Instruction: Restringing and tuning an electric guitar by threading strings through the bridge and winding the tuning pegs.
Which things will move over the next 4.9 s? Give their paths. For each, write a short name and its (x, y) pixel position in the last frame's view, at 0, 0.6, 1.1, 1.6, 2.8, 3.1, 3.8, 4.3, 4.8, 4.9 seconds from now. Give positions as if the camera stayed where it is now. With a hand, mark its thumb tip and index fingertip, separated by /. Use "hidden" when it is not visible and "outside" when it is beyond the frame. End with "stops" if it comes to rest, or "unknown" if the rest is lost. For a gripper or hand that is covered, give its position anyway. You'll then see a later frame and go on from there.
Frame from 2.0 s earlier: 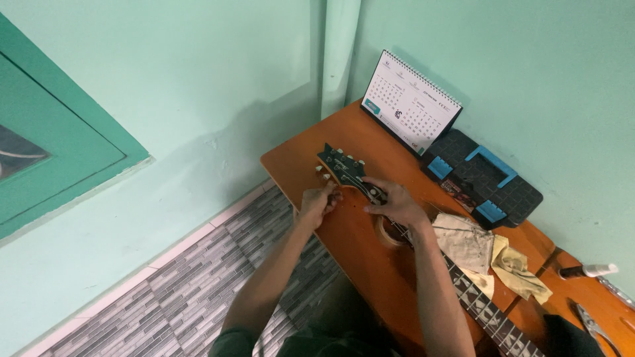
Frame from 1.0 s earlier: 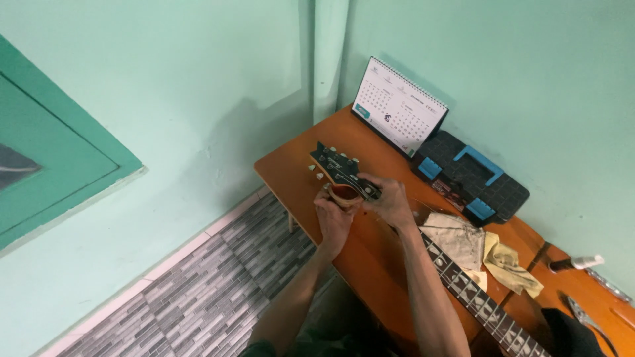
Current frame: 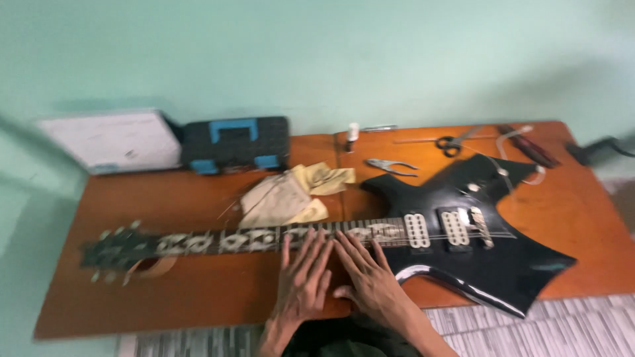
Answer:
thin metal guitar string: (498, 169) (498, 169) (498, 169) (498, 169) (498, 169) (533, 221) (510, 197) (391, 167) (177, 205) (148, 214)
left hand: (327, 269)/(327, 240) (445, 234)/(455, 224) (475, 229)/(485, 216) (481, 232)/(490, 221) (489, 236)/(485, 234) (491, 233)/(486, 232) (463, 193)/(457, 194) (365, 143)/(374, 140) (45, 183)/(61, 174) (18, 212)/(33, 200)
right hand: (330, 292)/(334, 242) (450, 273)/(470, 238) (512, 254)/(513, 238) (503, 237)/(500, 234) (513, 240)/(508, 235) (528, 237)/(529, 231) (509, 212)/(511, 211) (409, 175)/(407, 174) (266, 204)/(259, 202) (234, 212)/(228, 205)

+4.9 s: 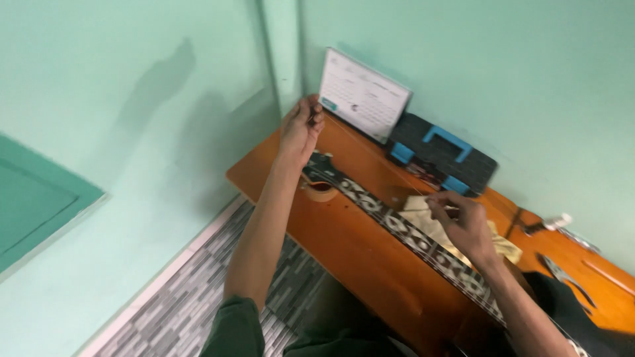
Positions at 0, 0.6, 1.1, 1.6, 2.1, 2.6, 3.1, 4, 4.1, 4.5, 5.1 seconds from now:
black electric guitar: (451, 268) (451, 268) (427, 240) (424, 239) stops
thin metal guitar string: (377, 159) (301, 149) (310, 154) (309, 154) (309, 154) (308, 153) (309, 154) (308, 154) (308, 154) (308, 155) (293, 152)
left hand: (307, 100)/(319, 99) (281, 149)/(287, 145) (287, 169)/(285, 165) (283, 165)/(287, 175) (281, 163)/(286, 171) (283, 163)/(285, 172) (284, 160)/(282, 174) (281, 160)/(283, 175) (281, 163)/(286, 171) (284, 157)/(283, 172) (275, 147)/(279, 147)
right hand: (429, 204)/(427, 195) (308, 150)/(304, 148) (317, 150)/(310, 149) (317, 152)/(311, 153) (316, 151)/(311, 152) (315, 153)/(308, 153) (315, 154)/(310, 154) (314, 156)/(309, 155) (313, 156)/(309, 155) (312, 156)/(308, 154) (304, 158)/(300, 156)

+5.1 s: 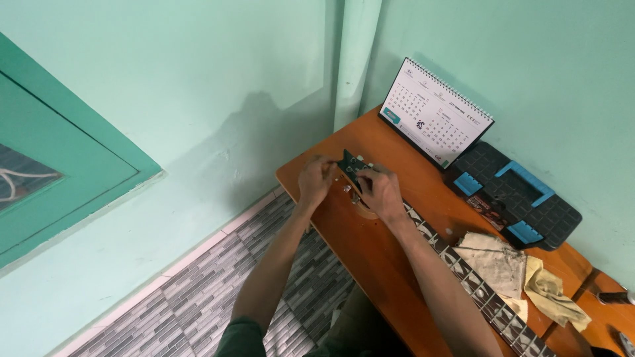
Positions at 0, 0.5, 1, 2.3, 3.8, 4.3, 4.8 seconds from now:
thin metal guitar string: (349, 169) (355, 168) (359, 174) (360, 174) (360, 174) (369, 180) (366, 180)
left hand: (333, 163)/(336, 162) (347, 165)/(348, 167) (341, 168)/(345, 166) (345, 163)/(345, 164) (343, 165)/(342, 165) (338, 178)/(334, 180) (339, 179)/(334, 184)
right hand: (361, 178)/(357, 175) (361, 179)/(358, 171) (370, 188)/(367, 179) (367, 182)/(369, 179) (374, 183)/(376, 180) (372, 182)/(373, 182) (369, 182)/(371, 183)

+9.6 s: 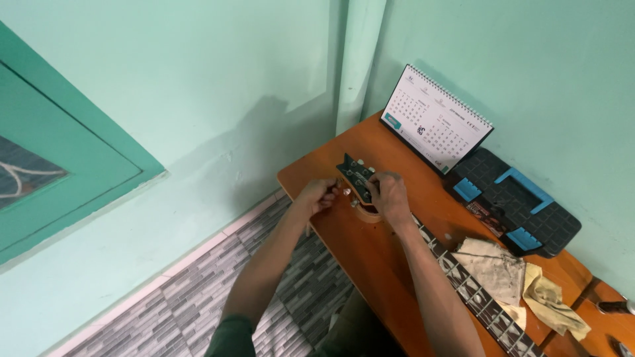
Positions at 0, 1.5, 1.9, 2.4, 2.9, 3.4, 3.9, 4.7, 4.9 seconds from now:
right hand: (369, 182)/(370, 181) (369, 184)/(369, 182) (368, 183)/(369, 182) (369, 184)/(369, 183) (367, 182)/(360, 178) stops

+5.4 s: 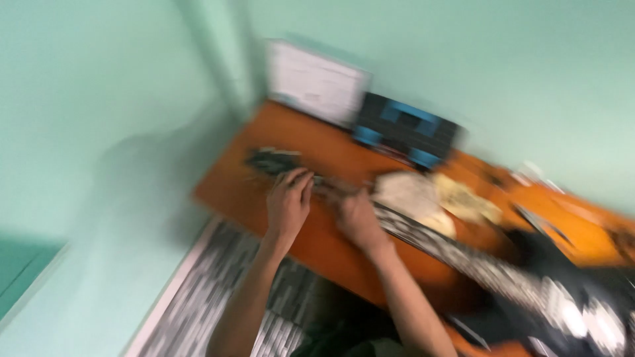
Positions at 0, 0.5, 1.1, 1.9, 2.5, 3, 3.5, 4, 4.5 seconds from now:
black electric guitar: (491, 272) (491, 272) (491, 272) (491, 272) (321, 185) (279, 175) stops
thin metal guitar string: (414, 231) (611, 316) outside (558, 290) (306, 178) hidden hidden hidden hidden
left hand: (308, 184)/(311, 179) (544, 324)/(555, 304) (622, 339)/(620, 335) (530, 284)/(537, 284) (256, 187)/(255, 180) (251, 177)/(251, 178) (252, 177)/(254, 182) (250, 175)/(253, 179) (247, 177)/(251, 187)
right hand: (328, 201)/(322, 199) (507, 321)/(536, 299) outside (567, 314)/(563, 299) (332, 229)/(323, 188) (272, 200)/(263, 156) (275, 196)/(256, 150) stops

